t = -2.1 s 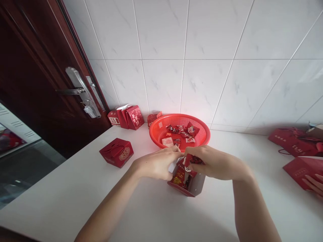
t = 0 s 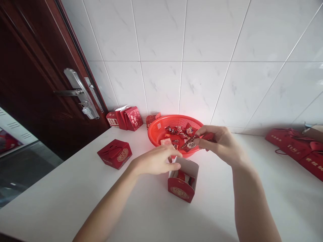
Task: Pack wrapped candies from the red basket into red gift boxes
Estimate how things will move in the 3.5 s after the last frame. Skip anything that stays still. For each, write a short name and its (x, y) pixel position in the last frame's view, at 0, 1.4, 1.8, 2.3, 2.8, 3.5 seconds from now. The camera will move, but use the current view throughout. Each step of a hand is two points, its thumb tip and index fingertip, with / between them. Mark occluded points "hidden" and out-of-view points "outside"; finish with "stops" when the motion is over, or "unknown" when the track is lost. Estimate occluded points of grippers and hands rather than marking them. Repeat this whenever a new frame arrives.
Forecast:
red gift box with gold emblem: (183, 182) (183, 182) (183, 182) (182, 190) (185, 184) (185, 188)
red wrapped candies: (193, 143) (189, 145) (192, 145) (192, 172) (191, 177) hidden
left hand: (182, 167)/(182, 160) (183, 140)/(184, 145) (185, 156)/(184, 151) (171, 201)/(171, 186) (163, 176)/(177, 175) (172, 168)/(185, 173)
right hand: (194, 140)/(195, 142) (193, 146)/(192, 139) (197, 142)/(197, 139) (196, 170)/(187, 176) (200, 170)/(196, 178) (198, 169)/(188, 174)

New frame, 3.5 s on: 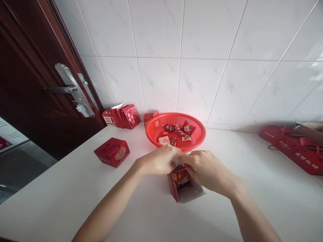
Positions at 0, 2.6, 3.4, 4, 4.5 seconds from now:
red wrapped candies: hidden (193, 152) (184, 140) (187, 144) (185, 142)
right hand: (196, 165)/(186, 171) (191, 149)/(191, 144) (181, 149)/(182, 147) (182, 150)/(185, 154) (180, 148)/(185, 153)

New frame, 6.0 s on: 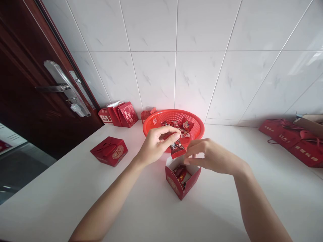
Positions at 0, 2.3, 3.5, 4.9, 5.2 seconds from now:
red gift box with gold emblem: (182, 177) (184, 173) (188, 181) (182, 185) (181, 185)
left hand: (182, 134)/(182, 137) (169, 168)/(181, 166) (181, 178)/(180, 180) (188, 184)/(179, 175) (187, 183)/(180, 174)
right hand: (184, 161)/(191, 169) (200, 178)/(197, 174) (202, 177)/(196, 173) (194, 183)/(194, 173) (190, 192)/(193, 176)

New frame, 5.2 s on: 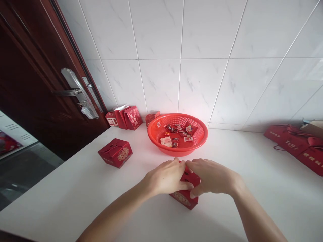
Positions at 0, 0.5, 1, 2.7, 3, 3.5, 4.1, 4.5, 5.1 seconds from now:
red gift box with gold emblem: (186, 188) (190, 182) (193, 182) (196, 180) (202, 175) (207, 175) (205, 175) (201, 177) (201, 178)
right hand: (194, 196)/(197, 180) (200, 192)/(197, 178) (200, 176)/(198, 177) (200, 170)/(202, 174) (210, 168)/(213, 168) (217, 168)/(223, 168) (213, 169)/(216, 168) (207, 170)/(208, 166) (207, 171)/(204, 169)

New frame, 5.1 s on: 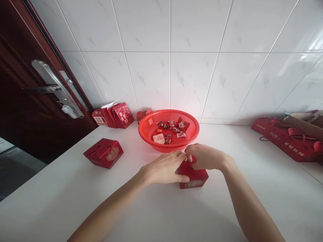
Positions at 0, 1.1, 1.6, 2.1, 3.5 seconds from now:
left hand: (189, 181)/(191, 163) (188, 175)/(190, 165) (188, 175)/(191, 165) (187, 175)/(191, 166) (186, 178)/(185, 166)
right hand: (198, 165)/(195, 163) (195, 160)/(195, 163) (195, 160)/(195, 163) (196, 161)/(196, 162) (201, 172)/(193, 158)

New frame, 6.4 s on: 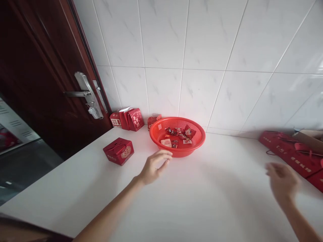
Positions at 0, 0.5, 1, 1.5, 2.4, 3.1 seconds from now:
red gift box with cord handle: (119, 151) (119, 151) (127, 153) (172, 177) (173, 176) (166, 178)
left hand: (167, 160)/(171, 161) (116, 140)/(111, 139) (125, 148)/(126, 139) (170, 188)/(171, 172) (167, 176)/(164, 181) (154, 174)/(164, 169)

